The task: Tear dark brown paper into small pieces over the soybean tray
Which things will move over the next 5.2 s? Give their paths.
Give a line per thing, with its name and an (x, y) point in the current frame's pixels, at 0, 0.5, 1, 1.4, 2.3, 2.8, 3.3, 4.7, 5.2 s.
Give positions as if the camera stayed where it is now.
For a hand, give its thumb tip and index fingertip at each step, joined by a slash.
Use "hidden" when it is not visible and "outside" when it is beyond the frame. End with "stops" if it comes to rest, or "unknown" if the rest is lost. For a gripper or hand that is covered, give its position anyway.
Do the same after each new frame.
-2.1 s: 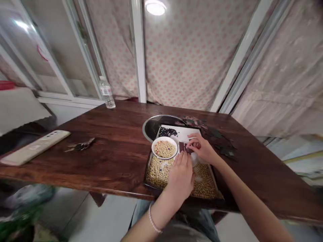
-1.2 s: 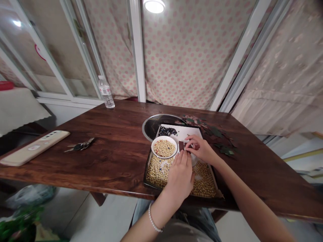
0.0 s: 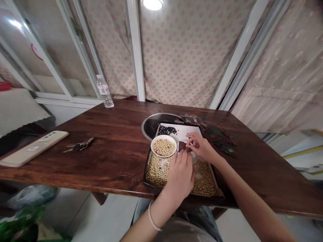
left hand: (192, 172)/(191, 154) (192, 172)/(192, 155) (191, 171)/(192, 155) (192, 169)/(191, 154) (192, 171)/(191, 155) (193, 169)/(191, 153) (191, 168)/(188, 150) (193, 169)/(194, 152) (201, 173)/(193, 155)
right hand: (189, 146)/(186, 138) (191, 145)/(187, 139) (187, 148)/(184, 141) (185, 148)/(184, 142) (188, 147)/(190, 142) (189, 146)/(189, 142) (191, 143)/(191, 140) (191, 142)/(196, 143) (191, 146)/(190, 145)

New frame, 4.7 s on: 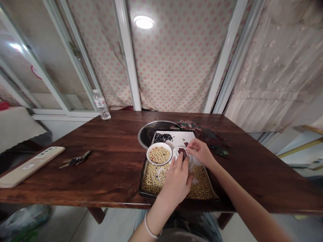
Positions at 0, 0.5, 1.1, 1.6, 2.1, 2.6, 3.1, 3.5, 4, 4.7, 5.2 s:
left hand: (189, 176)/(189, 158) (197, 179)/(188, 161) (194, 179)/(188, 160) (192, 179)/(187, 162) (180, 179)/(188, 162) (184, 177)/(188, 163) (185, 177)/(189, 161) (186, 175)/(188, 162) stops
right hand: (186, 149)/(191, 149) (186, 152)/(185, 152) (185, 153)/(184, 151) (176, 149)/(175, 147) (199, 186)/(188, 185) (193, 189)/(190, 193) (192, 162)/(190, 162) (185, 153)/(183, 152) (185, 151)/(184, 151) (184, 152)/(183, 153) (186, 156)/(186, 158)

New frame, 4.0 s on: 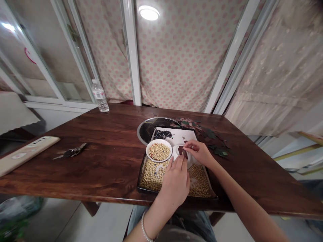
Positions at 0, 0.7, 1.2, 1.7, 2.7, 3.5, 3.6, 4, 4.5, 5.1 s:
right hand: (185, 149)/(184, 149) (184, 150)/(183, 151) (186, 154)/(185, 156) (172, 143)/(171, 142) (184, 152)/(184, 154) (185, 153)/(183, 154) (185, 154)/(183, 155) (184, 150)/(183, 152) (184, 154)/(183, 156) (175, 144)/(173, 143)

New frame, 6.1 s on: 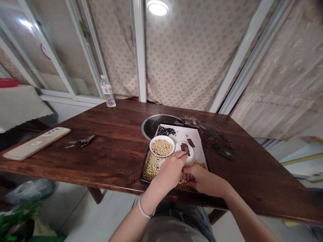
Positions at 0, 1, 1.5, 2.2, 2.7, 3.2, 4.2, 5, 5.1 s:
left hand: (179, 168)/(191, 158) (185, 164)/(189, 157) (187, 166)/(190, 157) (187, 167)/(190, 156) (188, 168)/(190, 156) (190, 171)/(190, 156) stops
right hand: (189, 184)/(185, 183) (191, 149)/(186, 145) (188, 149)/(184, 146) (186, 149)/(186, 149) stops

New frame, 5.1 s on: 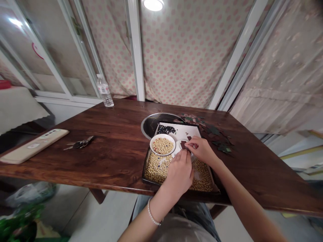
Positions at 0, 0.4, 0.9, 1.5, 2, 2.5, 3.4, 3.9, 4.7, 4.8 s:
left hand: (191, 168)/(191, 153) (191, 168)/(191, 154) (191, 168)/(192, 153) (190, 168)/(191, 153) (191, 169)/(190, 154) (183, 161)/(189, 153) (181, 161)/(188, 155) (185, 162)/(191, 151) stops
right hand: (187, 145)/(186, 148) (187, 144)/(187, 146) (187, 144)/(186, 146) (186, 142)/(186, 143) (182, 141)/(180, 138) (192, 183)/(186, 179) (193, 158)/(191, 160) (186, 145)/(181, 145) (189, 145)/(187, 144) (187, 146)/(187, 146)

